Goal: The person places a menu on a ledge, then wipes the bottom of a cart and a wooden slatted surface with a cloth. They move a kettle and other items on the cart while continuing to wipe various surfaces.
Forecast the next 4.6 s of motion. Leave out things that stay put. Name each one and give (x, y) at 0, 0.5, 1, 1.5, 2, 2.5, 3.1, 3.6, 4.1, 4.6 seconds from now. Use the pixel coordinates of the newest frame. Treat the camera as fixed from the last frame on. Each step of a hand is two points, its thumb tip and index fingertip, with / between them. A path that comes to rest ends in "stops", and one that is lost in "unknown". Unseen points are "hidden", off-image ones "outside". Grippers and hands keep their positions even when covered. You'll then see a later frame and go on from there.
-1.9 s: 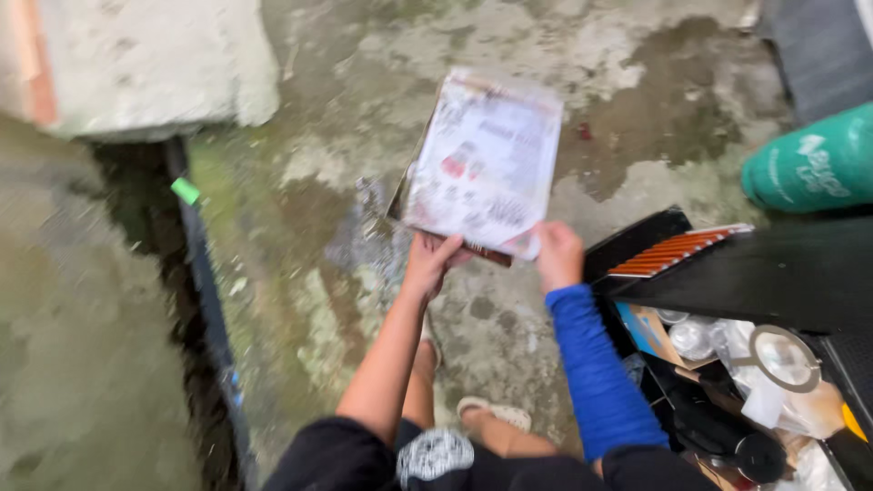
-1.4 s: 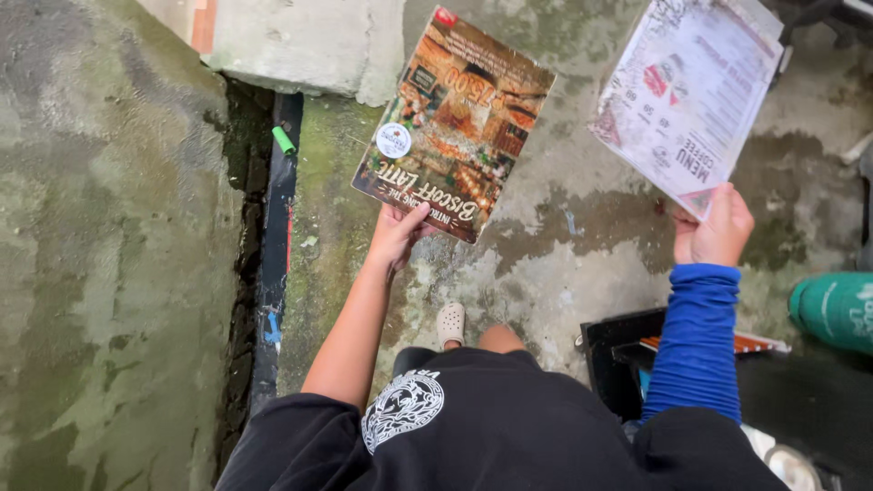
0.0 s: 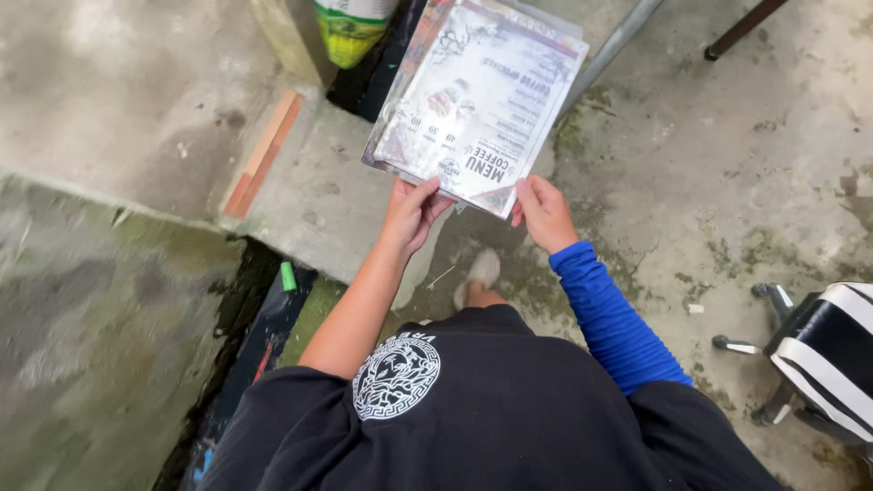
white laminated coffee menu: (482, 104) outside outside outside outside outside hidden hidden hidden hidden
brown Biscoff latte menu: (404, 85) outside outside outside outside outside outside hidden hidden hidden
left hand: (434, 183)/(426, 160) outside outside outside outside outside outside (849, 141)/(854, 176) (844, 466)/(829, 485) outside
right hand: (523, 188)/(514, 202) outside outside outside outside outside outside outside outside outside

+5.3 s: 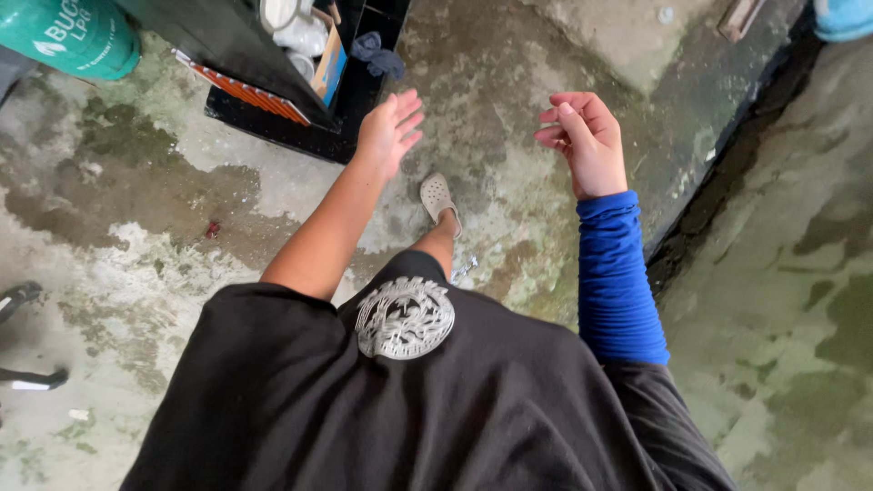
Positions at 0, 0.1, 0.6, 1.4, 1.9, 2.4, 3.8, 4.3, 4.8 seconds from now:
flat maroon pouch: hidden hidden outside outside outside (403, 5) (348, 48) (343, 43) (343, 43)
left hand: (394, 95)/(411, 91) (394, 64)/(398, 56) outside (398, 59)/(376, 43) (388, 50)/(361, 51) stops
right hand: (568, 105)/(560, 98) (575, 33)/(567, 30) outside outside outside (423, 14)/outside (360, 63)/(347, 43) (360, 78)/(356, 67) (355, 93)/(345, 80)

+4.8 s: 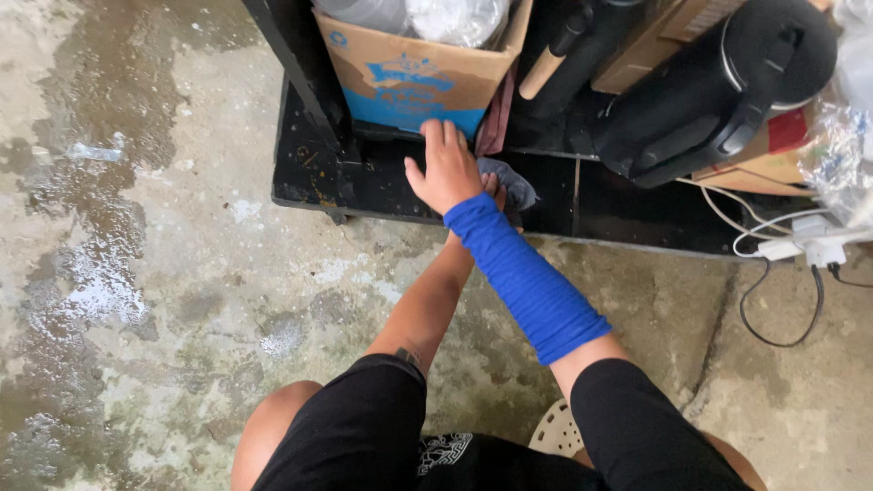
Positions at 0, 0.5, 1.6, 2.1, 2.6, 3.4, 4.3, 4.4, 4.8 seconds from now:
blue-grey cloth: (507, 184) (507, 188) (439, 177) (503, 179) (510, 223) (500, 193) (490, 208) stops
left hand: (521, 223)/(501, 176) (519, 231)/(500, 184) (428, 158)/(401, 137) (509, 199)/(497, 184) (504, 193)/(493, 188) (466, 182)/(461, 157) (484, 149)/(458, 121) (484, 149)/(457, 118) (483, 155)/(457, 130)
right hand: (409, 163)/(425, 133) (412, 182)/(419, 142) (515, 220)/(518, 210) (509, 208)/(512, 187) (501, 216)/(503, 202) (545, 169)/(551, 161) (521, 166)/(537, 147) (521, 165)/(543, 143) (525, 153)/(572, 109)

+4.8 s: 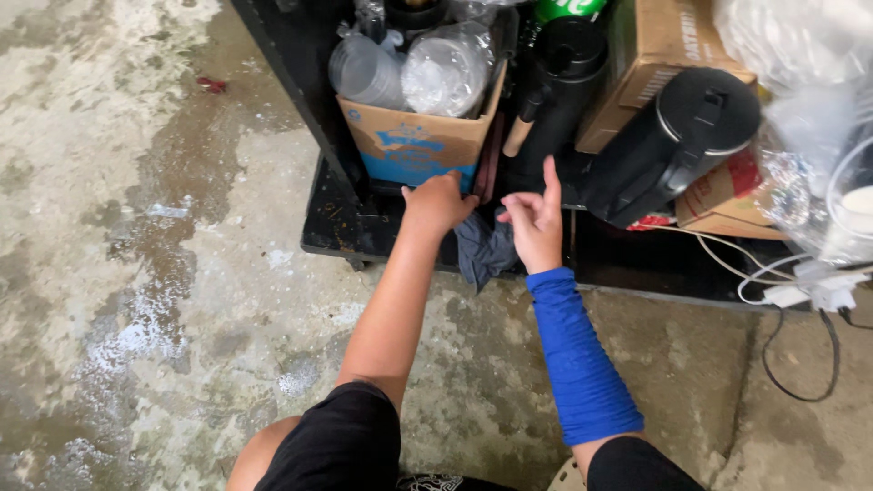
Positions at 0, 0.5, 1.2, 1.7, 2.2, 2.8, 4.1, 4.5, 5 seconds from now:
blue-grey cloth: (483, 248) (489, 238) (500, 248) (493, 220) (522, 235) (608, 237) (649, 251) (653, 253) (659, 256)
left hand: (475, 204)/(454, 184) (412, 171)/(405, 183) (493, 241)/(491, 225) (486, 252)/(485, 222) (518, 260)/(515, 225) (605, 248)/(593, 241) (521, 250)/(507, 219) stops
right hand: (510, 200)/(550, 164) (471, 251)/(455, 242) (539, 234)/(548, 203) (524, 267)/(520, 248) (548, 279)/(542, 266) (629, 276)/(664, 240) (657, 261)/(671, 266) (693, 226)/(704, 225) (685, 267)/(705, 257)

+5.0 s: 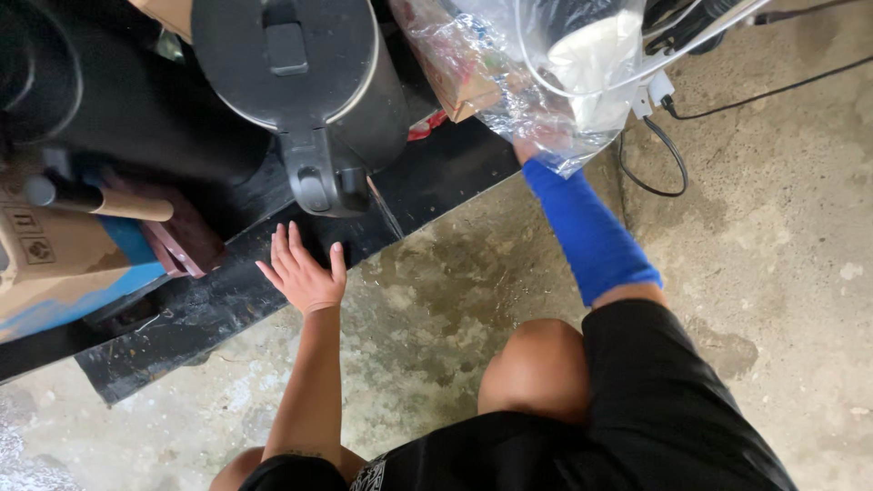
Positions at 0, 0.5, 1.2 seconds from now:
blue-grey cloth: (481, 125) (485, 127) (337, 183)
left hand: (338, 242)/(291, 223) (333, 240)/(288, 221) (296, 324)/(288, 293)
right hand: (515, 118)/(529, 92) (463, 156)/(472, 124) (307, 225)/(298, 192)

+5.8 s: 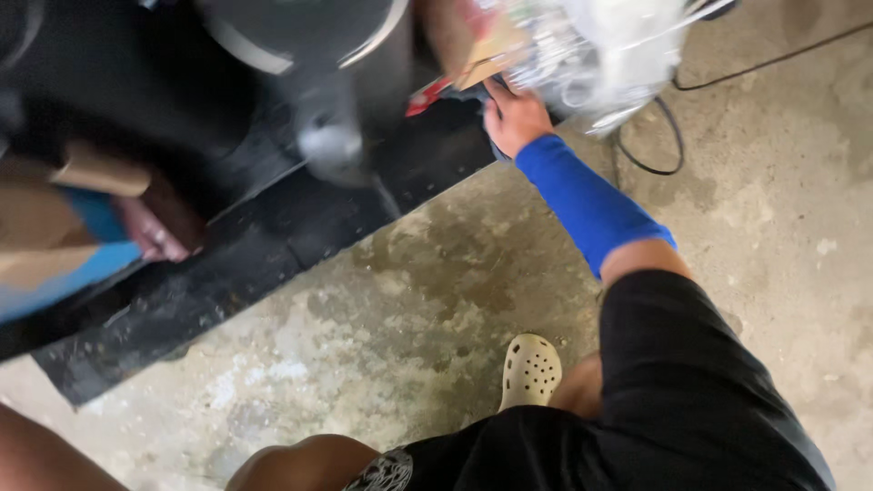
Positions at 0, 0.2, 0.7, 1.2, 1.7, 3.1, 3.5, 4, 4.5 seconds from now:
blue-grey cloth: (488, 109) (511, 129) (569, 177) (606, 174) (535, 235) (590, 46) outside (610, 46) (608, 46)
white power strip with plugs: hidden (663, 46) (663, 46) (663, 46) (580, 47) (546, 72) (543, 65) (531, 61) (532, 56)
left hand: outside (36, 355)/(22, 357) (267, 353)/(260, 351) (646, 188)/(644, 165) (601, 125)/(622, 102) (588, 111)/(582, 80) (580, 112)/(569, 87) (582, 106)/(564, 88) (578, 104)/(560, 93)
right hand: (488, 106)/(483, 84) (505, 81)/(502, 61) (589, 193)/(591, 178) (627, 194)/(618, 191) (528, 217)/(518, 208) (607, 33)/(608, 28) outside (560, 97)/(569, 94) (569, 95)/(580, 82)

